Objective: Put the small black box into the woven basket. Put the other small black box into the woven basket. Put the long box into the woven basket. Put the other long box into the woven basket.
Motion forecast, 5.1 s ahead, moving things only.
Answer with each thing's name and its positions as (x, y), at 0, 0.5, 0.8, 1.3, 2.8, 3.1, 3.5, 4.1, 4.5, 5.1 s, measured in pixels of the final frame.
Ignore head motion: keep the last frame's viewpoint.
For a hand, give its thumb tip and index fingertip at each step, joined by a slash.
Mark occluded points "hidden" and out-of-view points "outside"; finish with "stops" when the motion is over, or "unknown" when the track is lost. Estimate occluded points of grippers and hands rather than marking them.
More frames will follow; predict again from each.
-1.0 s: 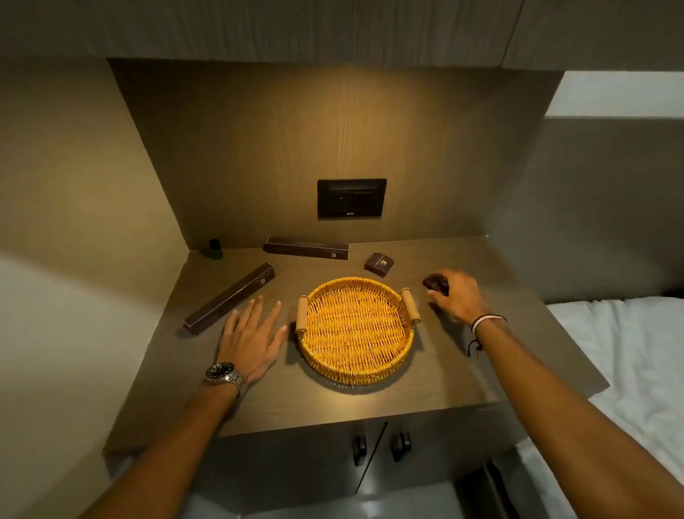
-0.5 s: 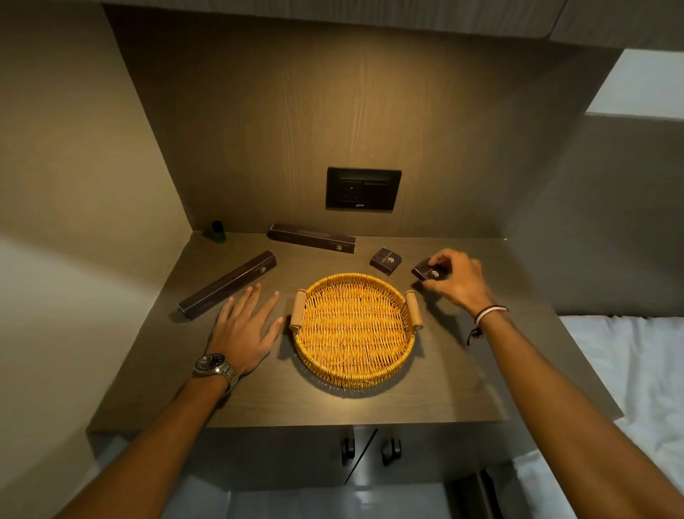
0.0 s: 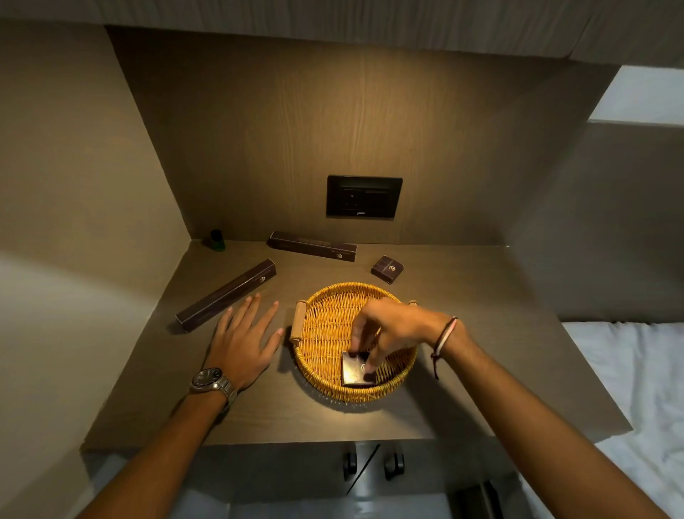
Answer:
small black box: (387, 269) (385, 265) (364, 282) (363, 341) stops
long dark box: (312, 247) (312, 247) (312, 247) (312, 247) (386, 283) (389, 314) stops
long dark box: (227, 294) (227, 294) (227, 294) (227, 294) (227, 294) (227, 294) (230, 289) (296, 265) (307, 256) (317, 318)
left hand: (277, 330)/(272, 302) (279, 328)/(271, 300) (279, 327)/(270, 299) (280, 329)/(271, 300) (281, 326)/(270, 299) (279, 328)/(269, 304) (253, 282)/(244, 256) (316, 261)/(310, 198) (324, 247)/(311, 196) (342, 306)/(326, 258)
right hand: (366, 367)/(356, 349) (383, 279)/(385, 261) (366, 301)/(355, 273) (354, 318)/(348, 300) (382, 231)/(379, 232) (378, 261)/(375, 262) (428, 290)/(431, 276) (432, 299)/(436, 284) stops

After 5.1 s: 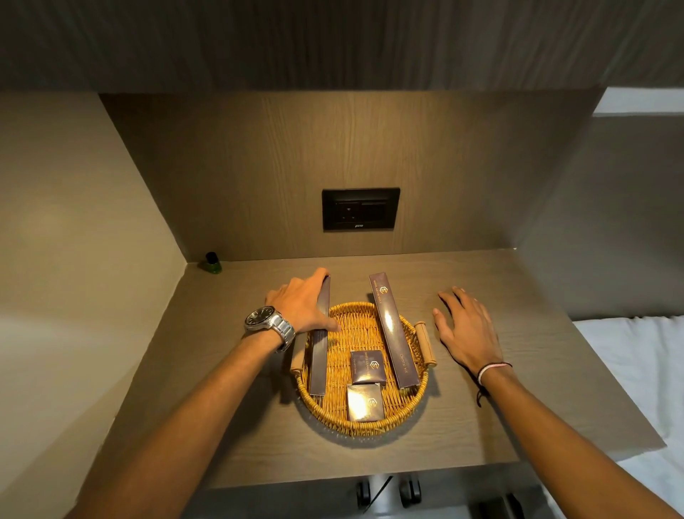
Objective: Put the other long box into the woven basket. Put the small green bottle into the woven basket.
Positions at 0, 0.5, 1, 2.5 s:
small green bottle: (213, 262) (215, 262) (216, 261) (352, 311)
left hand: (344, 327)/(325, 276) (226, 267)/(216, 246) (214, 261)/(214, 253) (307, 302)/(298, 282)
right hand: (439, 312)/(444, 297) (438, 311)/(443, 295) (437, 309)/(442, 296) (443, 299)/(435, 291)

